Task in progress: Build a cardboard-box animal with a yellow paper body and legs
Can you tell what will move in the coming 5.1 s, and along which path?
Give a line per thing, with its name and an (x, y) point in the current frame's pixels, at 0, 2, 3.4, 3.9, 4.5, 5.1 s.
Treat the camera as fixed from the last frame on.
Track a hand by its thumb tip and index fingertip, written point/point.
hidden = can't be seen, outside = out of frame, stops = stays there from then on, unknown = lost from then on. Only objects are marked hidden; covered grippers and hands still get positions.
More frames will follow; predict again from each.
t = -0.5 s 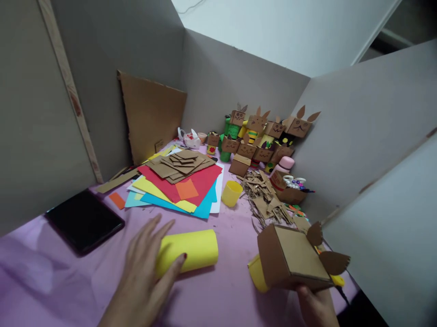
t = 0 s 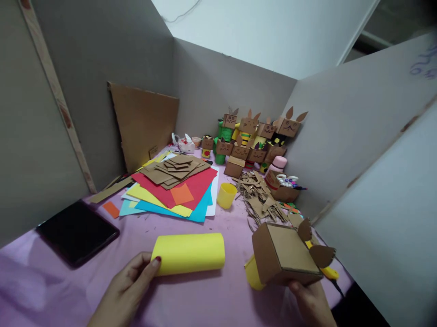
long yellow paper tube: (189, 253) hidden (187, 235) (157, 224) stops
cardboard box animal head with ears and a yellow leg: (287, 255) (289, 248) (283, 244) stops
short yellow paper tube: (227, 195) (227, 195) (227, 195) (227, 195) (221, 241) (219, 260)
right hand: (285, 282)/(276, 264) (293, 271)/(284, 235) (282, 263)/(281, 238) (281, 263)/(278, 240) (282, 264)/(279, 237) (279, 264)/(277, 243)

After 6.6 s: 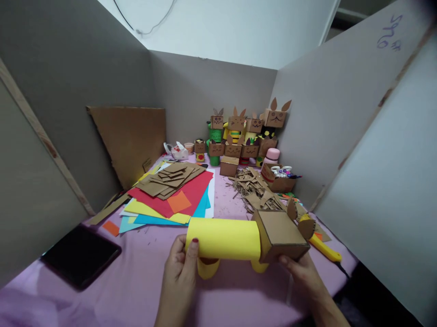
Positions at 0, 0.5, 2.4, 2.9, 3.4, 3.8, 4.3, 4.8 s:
long yellow paper tube: (224, 239) (222, 242) (217, 273) (170, 234) (161, 237) (191, 236) (221, 241) (219, 241)
left hand: (202, 237)/(198, 242) (192, 249)/(192, 235) (182, 309)/(209, 294) (148, 239)/(143, 255) (154, 259)/(153, 252) (163, 268)/(170, 257) (188, 264)/(201, 248) (199, 266)/(208, 249)
right hand: (278, 256)/(277, 235) (278, 258)/(277, 239) (280, 261)/(274, 248) (274, 257)/(272, 233) unknown

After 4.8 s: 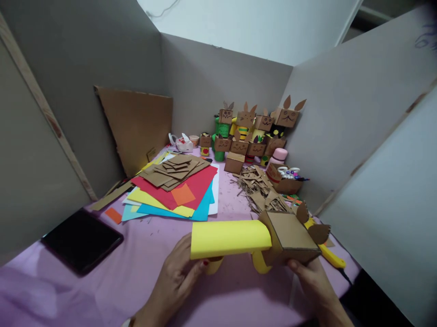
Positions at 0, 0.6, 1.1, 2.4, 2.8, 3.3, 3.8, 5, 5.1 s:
long yellow paper tube: (230, 238) (232, 236) (220, 226) (229, 237) (230, 238) (230, 235) (230, 234) (229, 242) (228, 241)
left hand: (205, 261)/(215, 245) (208, 252)/(219, 248) (198, 250)/(204, 248) (193, 255)/(211, 240) (209, 262)/(212, 239) (207, 258)/(200, 229) (215, 258)/(194, 229) (200, 257)/(206, 249) (203, 257)/(205, 240)

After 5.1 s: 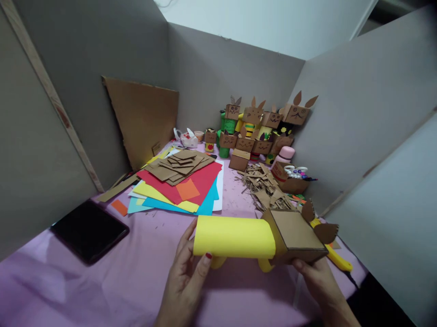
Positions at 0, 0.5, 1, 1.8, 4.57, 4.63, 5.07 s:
long yellow paper tube: (234, 237) (235, 239) (234, 238) (235, 238) hidden (245, 240) (244, 239)
cardboard box animal head with ears and a yellow leg: (294, 236) (295, 236) (294, 235) (295, 236) (304, 234) stops
left hand: (209, 252)/(210, 235) (214, 252)/(188, 218) (220, 247)/(200, 215) (221, 248)/(199, 213) unknown
right hand: (292, 261)/(288, 245) (291, 260)/(287, 242) (290, 258)/(287, 243) (292, 259)/(287, 247) (303, 259)/(294, 239) stops

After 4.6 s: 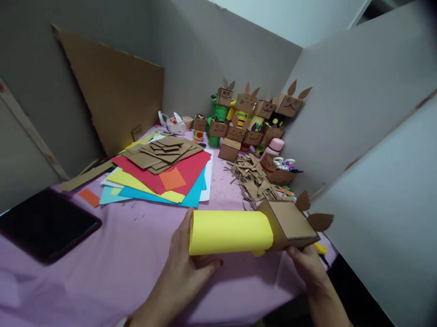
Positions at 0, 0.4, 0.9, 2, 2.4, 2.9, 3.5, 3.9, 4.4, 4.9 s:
long yellow paper tube: (231, 232) (230, 232) (231, 231) (230, 229) (229, 230) (230, 230) (231, 228) (231, 226) (245, 218) (305, 258)
cardboard box animal head with ears and a yellow leg: (288, 224) (287, 224) (288, 224) (288, 225) (288, 225) (289, 225) (288, 224) (286, 223) (292, 218) (327, 233)
left hand: (214, 255)/(191, 211) (219, 252)/(185, 205) (216, 245)/(204, 212) (213, 243)/(197, 204) (211, 244)/(196, 206) (193, 243)/(191, 218) (200, 249)/(206, 246) (201, 246)/(208, 238) (225, 228)/(223, 229) (281, 281)/(257, 284)
right hand: (286, 248)/(278, 231) (287, 249)/(277, 236) (285, 248)/(277, 233) (289, 249)/(279, 238) (287, 247)/(281, 232) (287, 249)/(282, 236) (285, 247)/(281, 233) (285, 245)/(281, 229) (303, 225)/(296, 207) (354, 244)/(329, 220)

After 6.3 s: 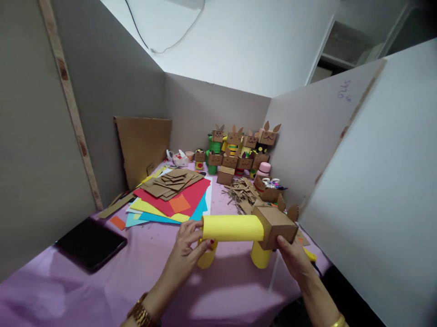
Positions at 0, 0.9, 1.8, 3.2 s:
left hand: (211, 238)/(216, 237) (207, 250)/(216, 240) (208, 249)/(218, 243) (225, 225)/(220, 238)
right hand: (278, 235)/(277, 217) (270, 241)/(269, 224) (272, 241)/(273, 222) (287, 234)/(279, 224)

